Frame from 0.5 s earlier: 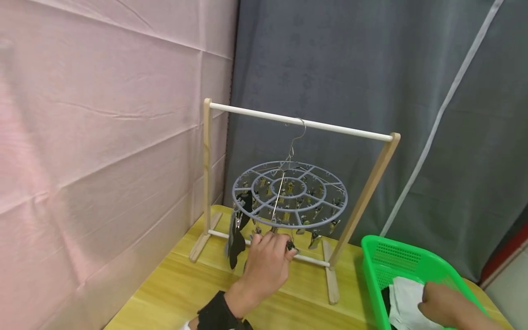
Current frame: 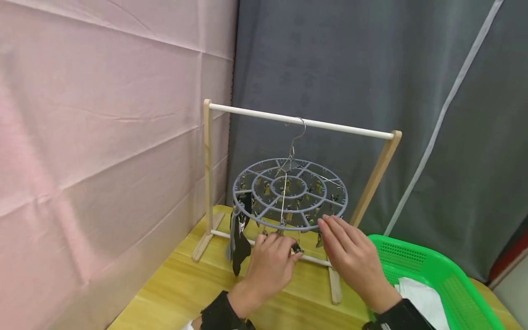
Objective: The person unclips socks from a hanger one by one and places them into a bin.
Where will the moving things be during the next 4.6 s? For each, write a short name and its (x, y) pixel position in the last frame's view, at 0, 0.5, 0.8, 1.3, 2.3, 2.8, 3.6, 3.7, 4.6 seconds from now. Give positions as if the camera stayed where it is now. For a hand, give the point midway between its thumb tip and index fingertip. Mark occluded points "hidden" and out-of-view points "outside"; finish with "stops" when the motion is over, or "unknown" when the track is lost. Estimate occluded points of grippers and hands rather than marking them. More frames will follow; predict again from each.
gray sock: hidden (285, 275) (285, 275) (285, 275) (285, 275) (301, 277) (321, 283) (328, 282) (419, 247)
left hand: (303, 253) (269, 226) (270, 227) (284, 232) (299, 249) (305, 249) (306, 249) (306, 250) (311, 252)
right hand: (329, 232) (326, 229) (329, 228) (294, 233) (305, 251) (311, 261) (337, 256) (345, 255) (418, 226)

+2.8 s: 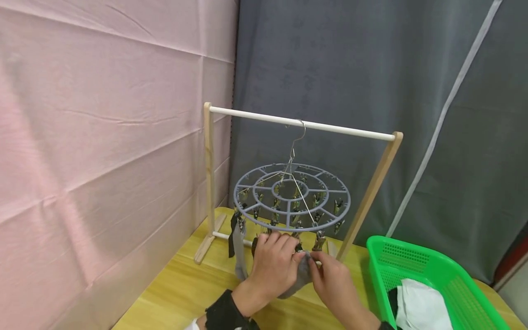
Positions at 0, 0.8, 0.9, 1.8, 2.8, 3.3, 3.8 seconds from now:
gray sock: (299, 278) (319, 283) (325, 282) (418, 248) (405, 288) (405, 288) hidden
left hand: (305, 250) (306, 250) (306, 251) (312, 253) (309, 255) (309, 259) (265, 226)
right hand: (312, 262) (338, 257) (346, 256) (419, 227) unknown

